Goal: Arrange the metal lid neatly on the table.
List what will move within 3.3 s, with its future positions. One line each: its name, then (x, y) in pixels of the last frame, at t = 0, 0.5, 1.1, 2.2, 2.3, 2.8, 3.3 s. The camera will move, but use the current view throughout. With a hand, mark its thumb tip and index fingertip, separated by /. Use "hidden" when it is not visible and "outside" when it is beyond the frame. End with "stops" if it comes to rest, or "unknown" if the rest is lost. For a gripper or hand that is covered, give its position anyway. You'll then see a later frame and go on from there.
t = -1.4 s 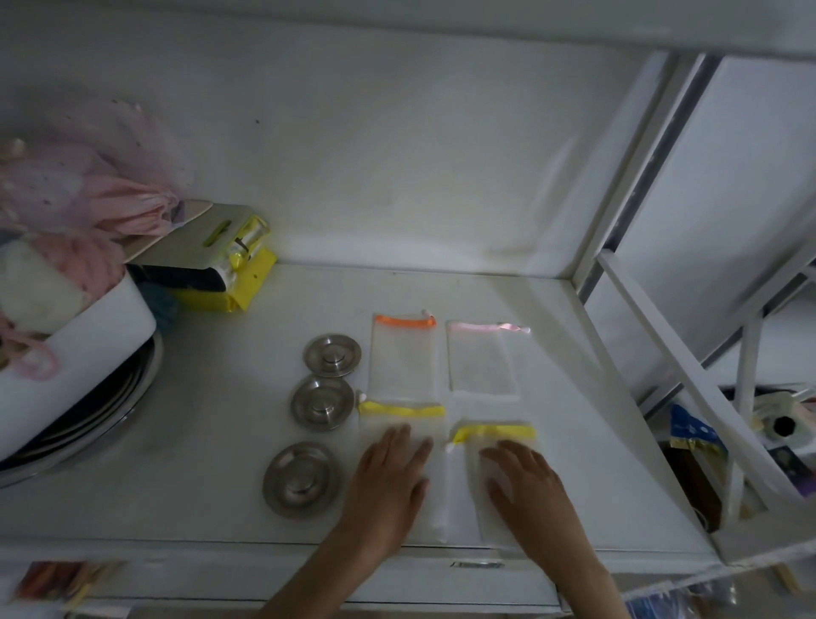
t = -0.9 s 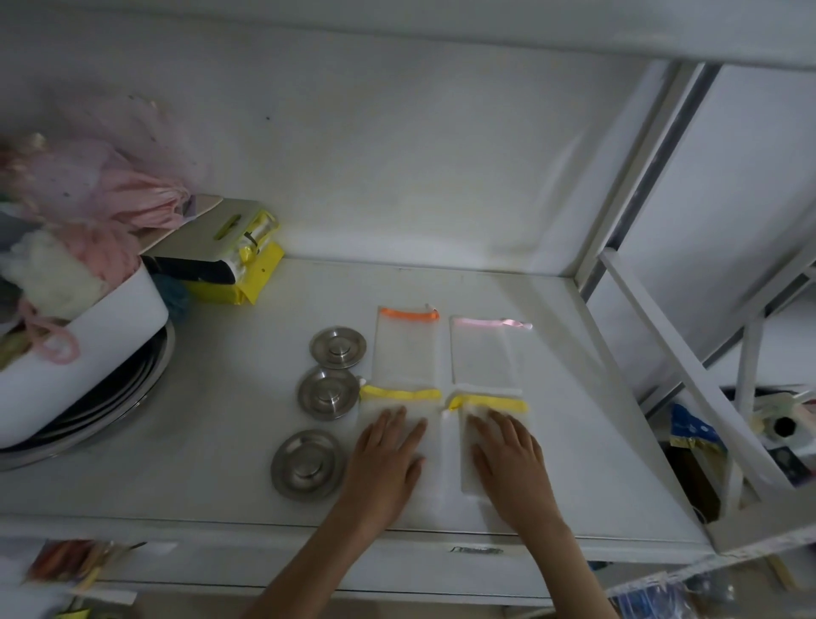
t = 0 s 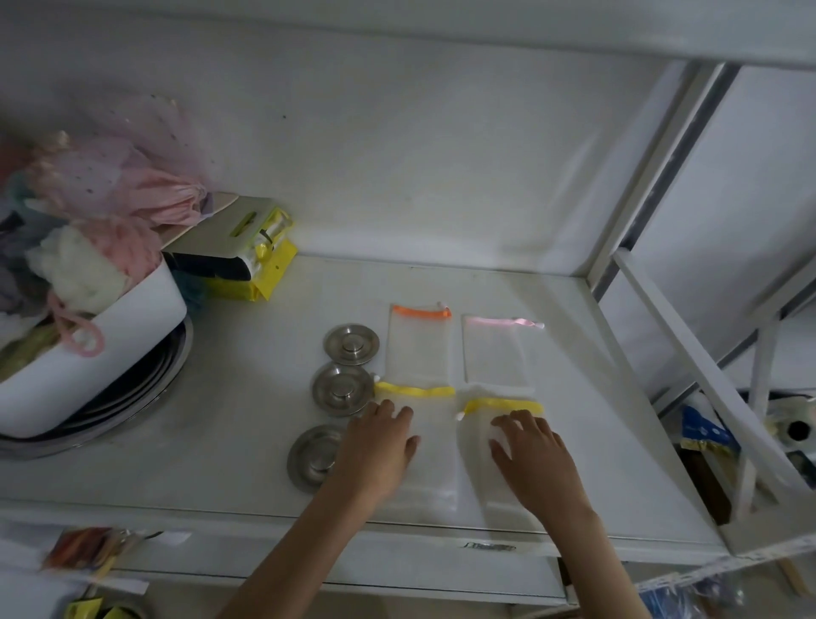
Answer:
medium round metal lid: (343, 389) (343, 389) (336, 386) (338, 380) stops
left hand: (414, 432)/(405, 412) (329, 496)/(325, 458) (330, 500)/(326, 457) (331, 491)/(321, 447) (334, 491)/(322, 447) (333, 497)/(320, 460) (338, 434)/(329, 411)
right hand: (492, 436)/(493, 418) (412, 428)/(413, 408) (342, 393)/(334, 367) (336, 420)/(330, 394) (338, 418)/(333, 390) (337, 400)/(333, 370) (420, 421)/(416, 406)

